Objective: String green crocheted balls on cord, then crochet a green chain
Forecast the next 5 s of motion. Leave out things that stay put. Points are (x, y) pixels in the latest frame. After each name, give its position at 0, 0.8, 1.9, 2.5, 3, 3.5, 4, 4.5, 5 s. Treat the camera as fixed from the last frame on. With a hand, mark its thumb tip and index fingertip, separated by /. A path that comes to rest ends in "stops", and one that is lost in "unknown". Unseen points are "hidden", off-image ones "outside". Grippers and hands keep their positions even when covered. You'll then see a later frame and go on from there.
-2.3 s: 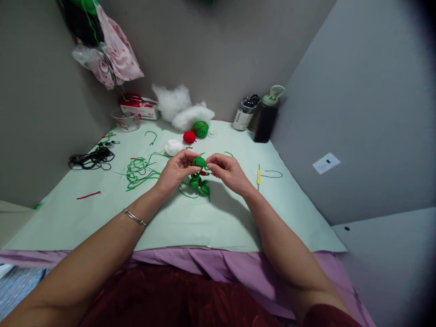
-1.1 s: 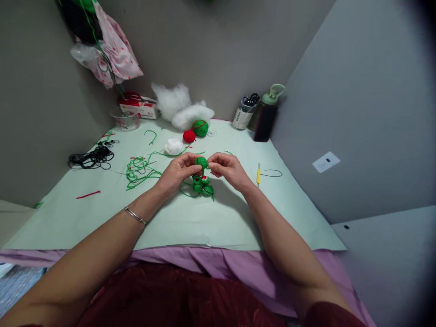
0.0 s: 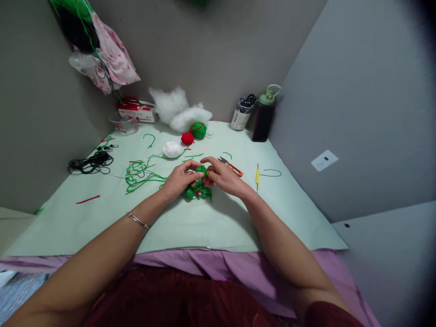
thin metal sewing needle: hidden (208, 161) (212, 159) (214, 150) (202, 168) (202, 168) (199, 169) (202, 170) hidden
left hand: (206, 173)/(203, 169) (210, 177)/(208, 179) (205, 171)/(203, 170) (202, 167)/(199, 163) (200, 166)/(196, 158) (200, 166)/(197, 159) (200, 170)/(194, 162) (201, 172)/(197, 163) (201, 169)/(199, 161)
right hand: (208, 173)/(200, 167) (206, 159)/(212, 165) (215, 155)/(212, 160) (211, 155)/(211, 156) (202, 168)/(201, 171) (204, 170)/(202, 174) (200, 170)/(200, 173) (200, 170)/(205, 172) (200, 175)/(204, 170)

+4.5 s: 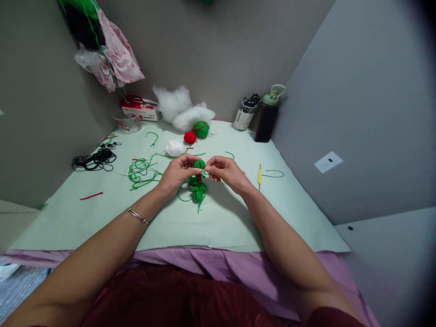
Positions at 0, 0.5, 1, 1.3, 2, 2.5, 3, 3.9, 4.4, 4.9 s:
green crocheted ball ornament with red trim: (198, 183) (197, 183) (199, 186) (201, 191) (200, 189) (195, 192) stops
orange thread snips: (236, 168) (236, 168) hidden hidden hidden hidden hidden (222, 157) (212, 172) (226, 159)
left hand: (204, 171)/(200, 162) (203, 168)/(201, 160) (207, 173)/(206, 166) (211, 178)/(206, 172) (207, 170)/(206, 168) (207, 171)/(207, 169) (206, 171)/(207, 169) (203, 167)/(204, 156) (207, 176)/(211, 161) (203, 166)/(202, 155)
right hand: (203, 169)/(207, 171) (203, 174)/(207, 170) (208, 166)/(209, 168) (215, 161)/(217, 163) (214, 160)/(210, 162) (212, 156)/(219, 167) (213, 157)/(219, 167) (223, 155)/(219, 164) (208, 168)/(214, 178) (222, 160)/(225, 163)

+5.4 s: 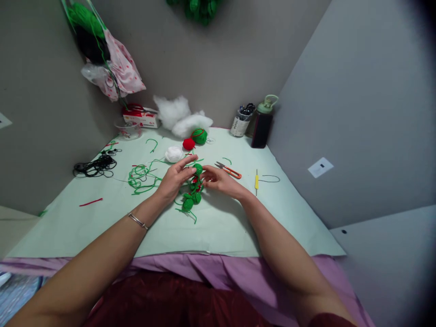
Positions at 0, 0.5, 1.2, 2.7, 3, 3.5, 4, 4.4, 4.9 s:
green crocheted ball ornament with red trim: (193, 192) (199, 184) (212, 168) (220, 152) (195, 165) (195, 155) (198, 149) (200, 150) (213, 143)
left hand: (199, 169)/(198, 157) (199, 169)/(197, 155) (196, 168)/(195, 157) (188, 157)/(190, 160) (191, 160)/(191, 155) (170, 150)/(169, 154) (190, 160)/(196, 157) (192, 162)/(193, 161) (203, 212)/(203, 205)
right hand: (202, 186)/(195, 177) (204, 171)/(205, 176) (216, 155)/(218, 152) (225, 126)/(227, 123) (194, 146)/(196, 143) (202, 135)/(203, 132) (206, 128)/(207, 124) (209, 129)/(214, 121) (222, 123)/(227, 116)

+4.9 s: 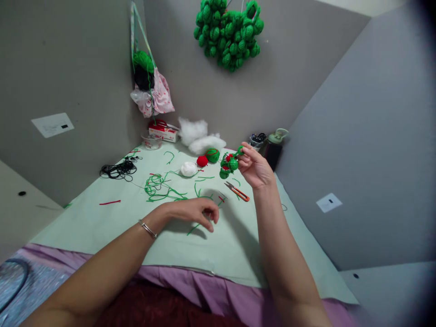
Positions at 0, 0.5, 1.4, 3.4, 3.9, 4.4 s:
green crocheted ball ornament with red trim: (230, 164) (228, 166) (215, 170) (244, 8) (240, 15) (250, 20)
left hand: (213, 229)/(212, 221) (199, 184)/(199, 173) (210, 180)/(211, 169) outside outside/(235, 4) (254, 18)/outside
right hand: (241, 150)/(245, 144) (238, 150)/(242, 145) (230, 153)/(233, 149) unknown

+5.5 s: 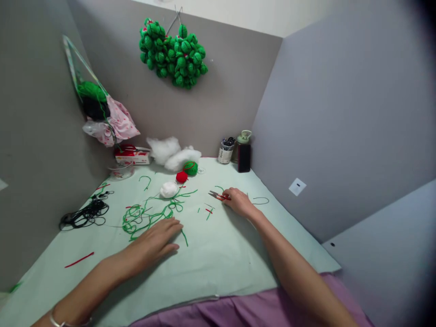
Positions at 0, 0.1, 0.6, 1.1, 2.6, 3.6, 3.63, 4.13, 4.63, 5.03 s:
white yarn ball: (168, 190) (168, 190) (168, 190) (168, 190) (168, 190) (168, 190) (168, 190) (168, 190) (174, 185) (150, 173)
tangle of loose green yarn: (142, 218) (142, 218) (142, 218) (147, 219) (175, 215) stops
left hand: (178, 245)/(185, 229) (173, 237)/(179, 227) (171, 226)/(175, 225) (146, 216)/(147, 208) (152, 176)/(153, 175) (119, 174)/(116, 170) (118, 175)/(115, 170) (153, 198)/(158, 194) (174, 191)/(173, 181) (155, 172)/(148, 167)
right hand: (224, 199)/(222, 198) (224, 198)/(222, 200) (215, 203)/(214, 207) (217, 197)/(214, 198) (220, 200)/(219, 202) (217, 199)/(219, 200) (217, 199)/(218, 201) (221, 193)/(223, 195) stops

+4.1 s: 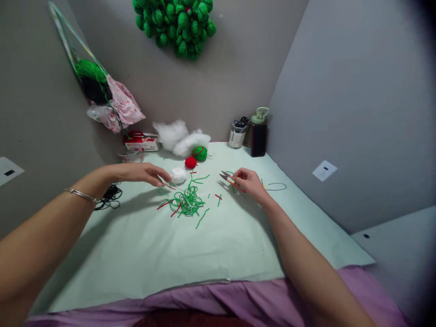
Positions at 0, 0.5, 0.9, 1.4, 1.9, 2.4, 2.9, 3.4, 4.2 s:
orange thread snips: (230, 178) (231, 178) (234, 179) (246, 172) (267, 167) (238, 179) (195, 198) (187, 208) (194, 210)
white yarn ball: (178, 174) (184, 172) (160, 159) (150, 159) stops
tangle of loose green yarn: (187, 202) (187, 202) (187, 202) (192, 203) (192, 205) (212, 211) stops
thin metal sewing needle: hidden hidden hidden hidden hidden (227, 175) (223, 176) (185, 164) (130, 113)
left hand: (163, 184)/(169, 180) (184, 177)/(183, 168) (164, 159)/(157, 154) (202, 188)/(206, 183) (211, 185)/(211, 180) (227, 177)/(224, 177) (194, 184)/(191, 190) (188, 191)/(183, 197) (192, 200)/(189, 201)
right hand: (233, 178)/(236, 180) (233, 178)/(236, 180) (235, 177)/(238, 179) (245, 169)/(248, 171) (267, 162)/(269, 164) (234, 173)/(237, 176) (221, 178)/(224, 179) (186, 166)/(187, 163) (133, 116)/(131, 116)

